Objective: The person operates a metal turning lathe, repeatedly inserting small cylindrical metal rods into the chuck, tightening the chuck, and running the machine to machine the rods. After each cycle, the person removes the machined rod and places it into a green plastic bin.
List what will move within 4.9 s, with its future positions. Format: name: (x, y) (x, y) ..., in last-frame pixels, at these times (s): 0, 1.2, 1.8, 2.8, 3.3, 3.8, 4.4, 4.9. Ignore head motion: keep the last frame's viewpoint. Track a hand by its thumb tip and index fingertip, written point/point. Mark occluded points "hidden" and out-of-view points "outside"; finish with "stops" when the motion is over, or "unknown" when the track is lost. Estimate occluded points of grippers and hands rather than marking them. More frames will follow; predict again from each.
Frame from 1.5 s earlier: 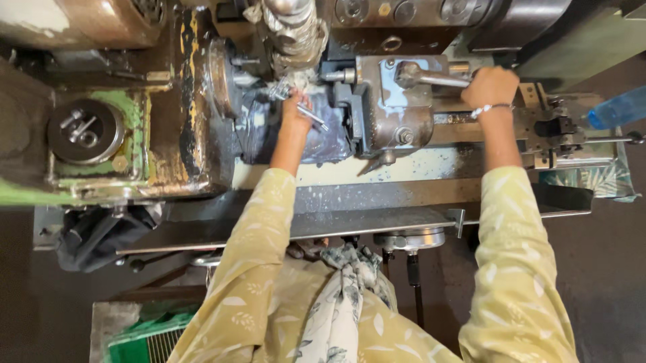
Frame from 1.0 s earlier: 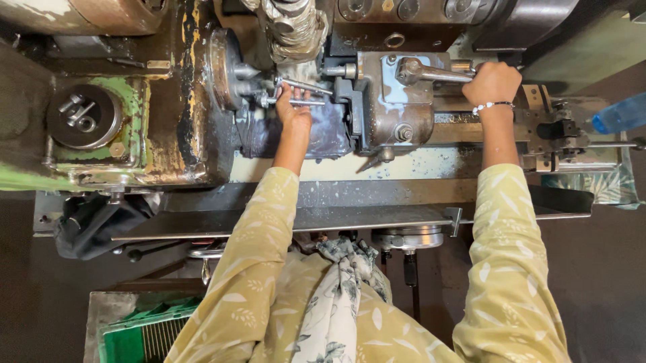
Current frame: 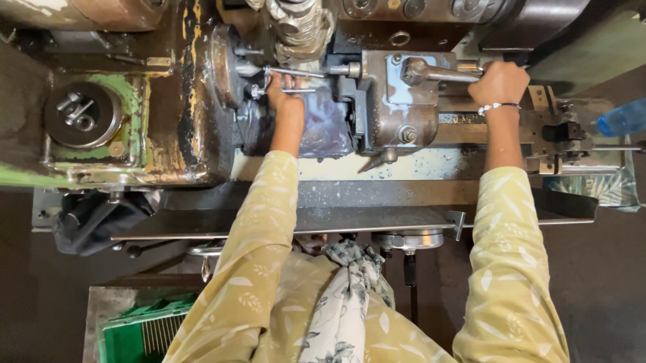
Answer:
tailstock lever: (448, 75) (442, 65) (500, 167) stops
steel rod: (291, 91) (283, 89) (267, 161) (271, 294) (278, 299) (229, 342) (274, 289) (206, 323)
metal snap gauge: (457, 225) (457, 225) (460, 232) outside outside outside outside hidden
small metal drive clamp: (255, 92) (250, 104) (246, 124) (262, 260) (246, 267) (211, 304) (273, 282) (207, 314)
small metal drive clamp: (268, 71) (252, 78) hidden hidden hidden hidden hidden hidden
left hand: (272, 70)/(272, 70) (259, 78)/(263, 75) (252, 135)/(267, 127) (250, 273)/(283, 264) (282, 303)/(272, 272) (207, 307)/(233, 317) (265, 300)/(279, 280) (219, 318)/(197, 311)
right hand: (481, 83)/(487, 78) (470, 69)/(485, 56) (466, 213)/(470, 213) (304, 313)/(284, 310) (304, 300)/(305, 293) (315, 286)/(305, 288) (297, 309)/(289, 299) (377, 217)/(379, 207)

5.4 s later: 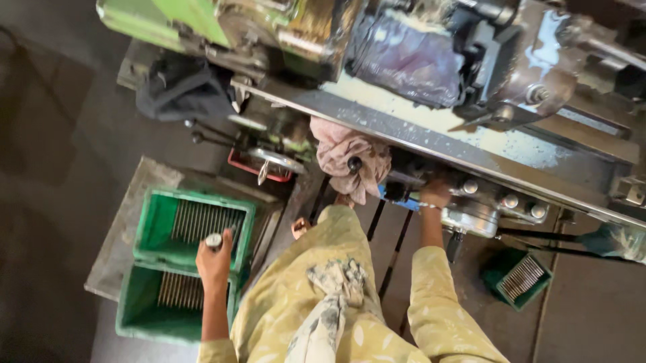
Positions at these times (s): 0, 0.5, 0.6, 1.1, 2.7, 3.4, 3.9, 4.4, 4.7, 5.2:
steel rod: (214, 243) (240, 228) (247, 224) (263, 224) (288, 243) (244, 207) hidden hidden hidden hidden
small metal drive clamp: (214, 241) (240, 226) (247, 222) (262, 222) (267, 216) (432, 204) hidden hidden hidden hidden
left hand: (229, 231)/(218, 241) (253, 220)/(246, 227) (262, 216)/(258, 225) (274, 207)/(271, 224) (270, 198)/(279, 213) (252, 213)/(242, 207) unknown
right hand: (432, 175)/(437, 178) (442, 174)/(442, 168) (404, 184)/(406, 177) (288, 204)/(285, 209) (283, 209)/(289, 203) (422, 203)/(427, 202) (436, 226)/(441, 222) (422, 214)/(425, 211) (421, 212)/(424, 208) (411, 211)/(415, 207)

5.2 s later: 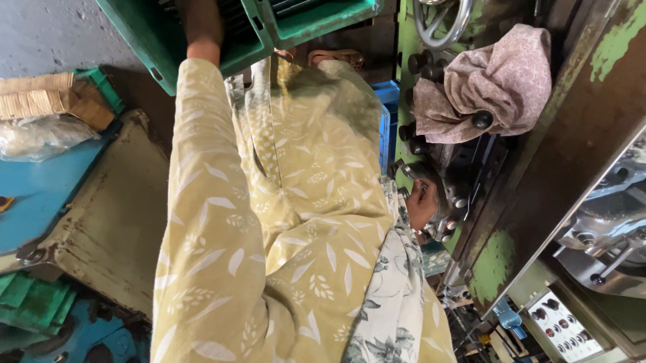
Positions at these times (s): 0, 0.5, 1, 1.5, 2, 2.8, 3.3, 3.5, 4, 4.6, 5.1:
tailstock lever: outside outside outside outside outside outside (622, 170) (627, 171) (609, 174) (602, 173) (599, 175)
steel rod: hidden hidden (485, 173) (567, 172) (607, 250) outside outside outside outside outside outside
small metal drive clamp: hidden hidden (557, 196) (585, 263) (617, 341) outside outside outside outside outside outside
right hand: (417, 180)/(420, 180) (430, 150)/(432, 150) (490, 166)/(499, 165) (441, 168)/(432, 170) (448, 201)/(427, 185) (617, 195)/(610, 205) (560, 176)/(557, 179) (565, 175)/(563, 179) (559, 179)/(558, 184) (550, 178)/(549, 183) (547, 176)/(546, 181)

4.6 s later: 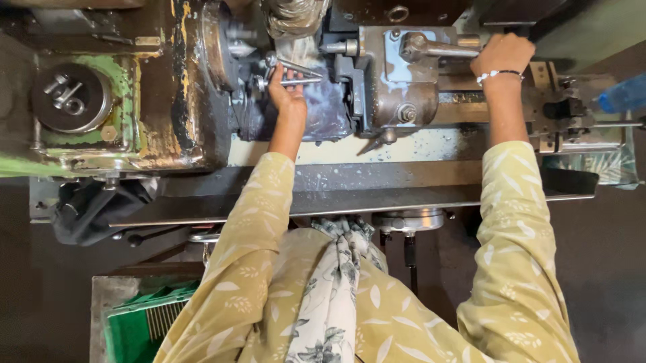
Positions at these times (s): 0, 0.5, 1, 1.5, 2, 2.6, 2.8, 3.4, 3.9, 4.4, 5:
tailstock lever: (448, 50) (449, 53) (448, 52) (448, 49) (457, 61) (457, 61) (457, 61) (457, 61) (457, 61) (457, 61) hidden
steel rod: (298, 82) (296, 83) (295, 66) (299, 56) (290, 75) (229, 160) outside outside outside outside outside
steel rod: (300, 69) (299, 70) (294, 53) (301, 38) (286, 67) (286, 67) (286, 67) (286, 67) hidden hidden hidden
small metal drive clamp: (272, 61) (274, 58) (268, 46) (269, 44) (251, 62) (251, 62) (251, 62) hidden hidden hidden hidden
small metal drive clamp: (260, 84) (260, 79) (260, 69) hidden hidden (248, 116) (207, 250) (207, 318) (216, 351) (211, 335) (215, 335)
left hand: (281, 66)/(279, 64) (280, 61)/(277, 60) (272, 50)/(274, 54) (272, 54)/(278, 55) (251, 66)/(262, 60) (261, 127)/(254, 130) (234, 238)/(218, 229) (231, 285)/(229, 287) (243, 307)/(229, 320) (226, 296)/(229, 300) (220, 293)/(243, 298)
right hand: (487, 57)/(497, 54) (483, 59)/(495, 57) (483, 60)/(494, 58) (478, 67)/(491, 63) (476, 64)/(499, 53) (393, 211)/(396, 207) (396, 203)/(397, 194) (253, 264)/(252, 270) (260, 281)/(260, 291) (234, 302)/(248, 302) (247, 308)/(247, 301)

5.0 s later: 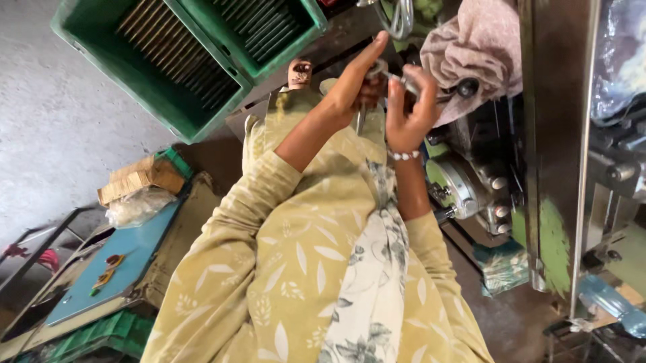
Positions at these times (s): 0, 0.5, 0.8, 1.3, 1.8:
left hand: (380, 29)/(384, 66) (302, 39)/(300, 43) (309, 42)/(308, 45) (301, 35)/(300, 36) (300, 32)/(296, 31)
right hand: (398, 83)/(406, 79) (456, 142)/(460, 143) (423, 159)/(427, 158) (426, 164)/(431, 163) (424, 168)/(427, 166)

